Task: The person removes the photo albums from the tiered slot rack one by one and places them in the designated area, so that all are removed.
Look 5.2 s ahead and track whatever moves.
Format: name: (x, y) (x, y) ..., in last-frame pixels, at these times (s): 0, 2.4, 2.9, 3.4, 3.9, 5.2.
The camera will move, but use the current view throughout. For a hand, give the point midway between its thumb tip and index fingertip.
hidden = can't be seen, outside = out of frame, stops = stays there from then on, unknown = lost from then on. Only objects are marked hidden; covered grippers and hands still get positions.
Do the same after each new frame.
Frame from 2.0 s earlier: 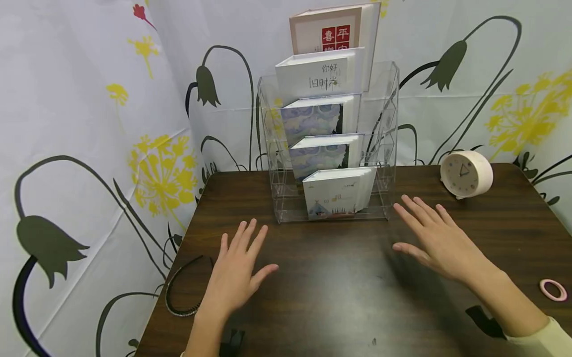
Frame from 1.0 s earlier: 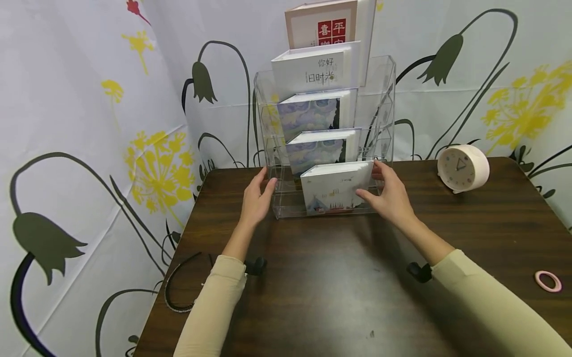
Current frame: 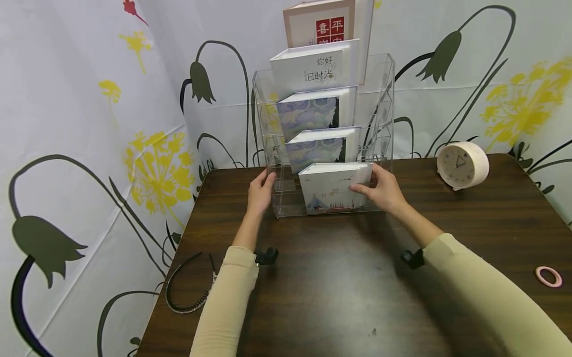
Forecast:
white photo album with colorful illustration: (334, 188) (427, 207) stops
right hand: (343, 181) (426, 189) (425, 192) (424, 194) (420, 184) (336, 158)

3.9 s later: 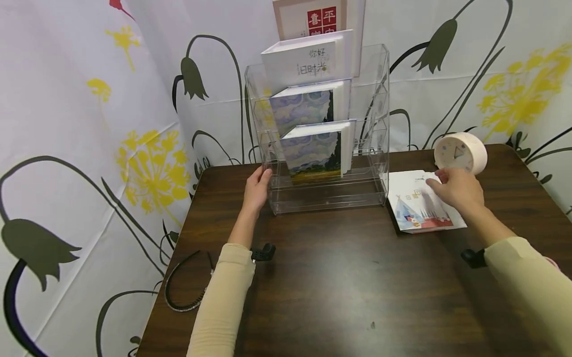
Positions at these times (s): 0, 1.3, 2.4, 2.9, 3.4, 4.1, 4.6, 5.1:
photo album with wheat field painting: (317, 153) (317, 153) (316, 156) (341, 144) (409, 190) (456, 277) stops
right hand: (417, 177) (332, 153) (329, 156) (353, 149) (419, 197) (460, 264) (463, 264) (467, 265)

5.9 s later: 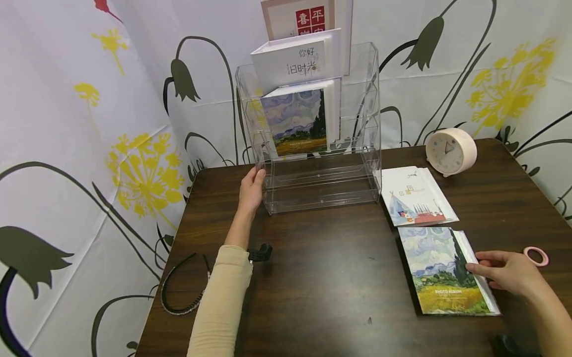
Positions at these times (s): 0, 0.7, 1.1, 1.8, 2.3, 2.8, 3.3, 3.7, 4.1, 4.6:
photo album with wheat field painting: (300, 119) (300, 119) (300, 119) (300, 119) (300, 119) (300, 122) (301, 121) (307, 114) (329, 116) (362, 187)
right hand: (458, 258) (459, 248) (427, 204) (341, 129) (323, 114) (316, 118) (315, 117) (323, 113) (349, 114) (374, 181)

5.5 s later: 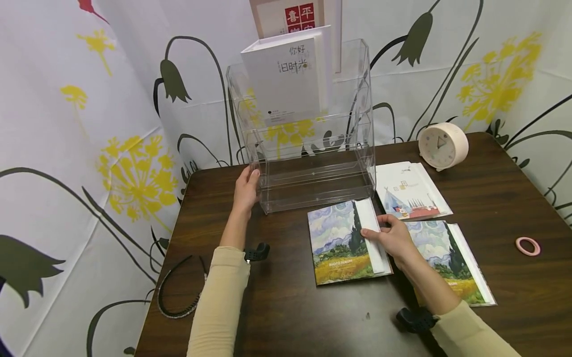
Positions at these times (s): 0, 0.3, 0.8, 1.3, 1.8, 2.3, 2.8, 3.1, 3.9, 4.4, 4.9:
white photo album with black Chinese writing: (289, 76) (289, 76) (289, 76) (289, 76) (289, 76) (289, 76) (289, 76) (289, 76) (287, 75) (280, 67) (280, 69)
right hand: (355, 225) (355, 223) (357, 220) (356, 231) (356, 232) (353, 210) (333, 130) (320, 99) (309, 79) (308, 79) (305, 76)

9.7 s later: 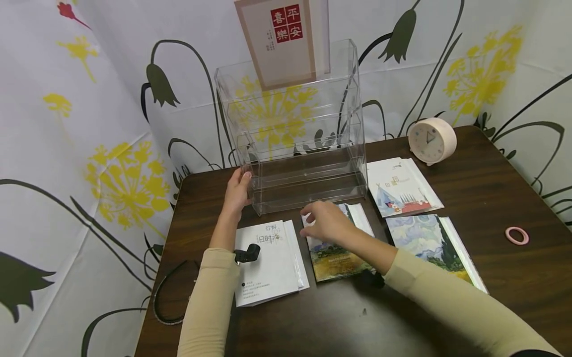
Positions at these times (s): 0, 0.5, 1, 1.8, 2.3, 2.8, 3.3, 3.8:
left hand: (238, 169) (239, 169) (239, 169) (237, 170) (229, 163) (205, 90) (234, 56) (245, 45)
right hand: (290, 223) (345, 160) (348, 148) (343, 151) stops

